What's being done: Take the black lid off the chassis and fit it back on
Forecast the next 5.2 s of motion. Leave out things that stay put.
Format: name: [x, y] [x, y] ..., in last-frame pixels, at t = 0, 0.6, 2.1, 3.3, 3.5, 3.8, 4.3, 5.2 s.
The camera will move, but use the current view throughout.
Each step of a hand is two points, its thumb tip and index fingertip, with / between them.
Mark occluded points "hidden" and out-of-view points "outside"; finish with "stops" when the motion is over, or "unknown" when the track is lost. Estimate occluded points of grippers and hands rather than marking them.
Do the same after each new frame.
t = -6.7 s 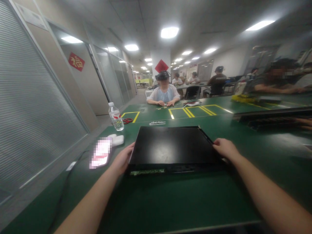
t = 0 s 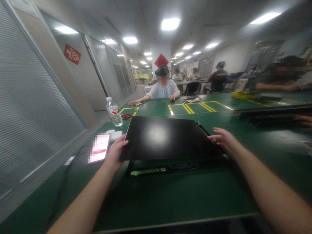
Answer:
flat black lid panel: [167, 137] [170, 140] [171, 141] [172, 142] [172, 141] [172, 141] [173, 143] [173, 144]
left hand: [130, 142]/[132, 133] [136, 145]/[138, 138] [139, 147]/[140, 142] [139, 148]/[139, 141] [139, 147]/[139, 140] [138, 146]/[138, 140] [138, 149]/[138, 145] [139, 152]/[139, 149]
right hand: [213, 132]/[212, 129] [215, 132]/[215, 132] [211, 137]/[212, 136] [214, 139]/[212, 139] stops

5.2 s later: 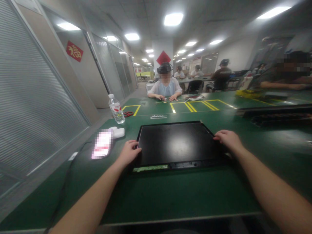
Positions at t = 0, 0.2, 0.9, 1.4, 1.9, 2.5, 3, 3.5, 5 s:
left hand: [141, 149]/[141, 146] [141, 149]/[141, 146] [141, 150]/[140, 144] [140, 163]/[146, 154] [138, 165]/[142, 160] [138, 165]/[140, 162] [137, 164]/[141, 161] [138, 148]/[136, 145] [136, 143]/[135, 138]

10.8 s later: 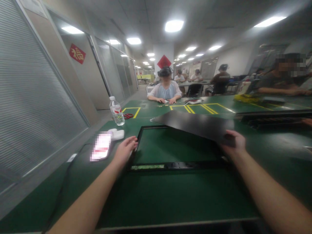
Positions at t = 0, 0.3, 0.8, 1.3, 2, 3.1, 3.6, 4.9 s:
flat black lid panel: [195, 125] [181, 132] [168, 135] [166, 137] [170, 139] [173, 141] [172, 141] [173, 144]
left hand: [135, 142]/[136, 138] [130, 139]/[134, 136] [128, 144]/[131, 135] [130, 148]/[132, 134] [136, 150]/[136, 138] [143, 153]/[140, 142] [143, 150]/[141, 143] [140, 152]/[139, 149]
right hand: [225, 131]/[225, 128] [216, 133]/[214, 131] [209, 138]/[206, 135] [210, 136]/[208, 133] [212, 135]/[212, 134] [212, 137]/[211, 139] [211, 139]/[210, 140] [213, 140]/[212, 142]

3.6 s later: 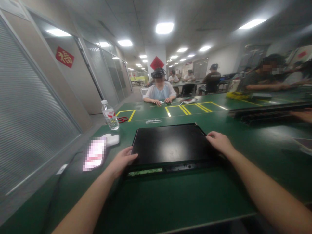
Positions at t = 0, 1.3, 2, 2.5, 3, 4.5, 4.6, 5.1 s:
left hand: [140, 155]/[138, 148] [137, 157]/[135, 153] [135, 169]/[138, 163] [136, 169]/[132, 169] [135, 169]/[131, 169] [129, 153]/[126, 155] [130, 151]/[127, 154] [130, 149]/[129, 149]

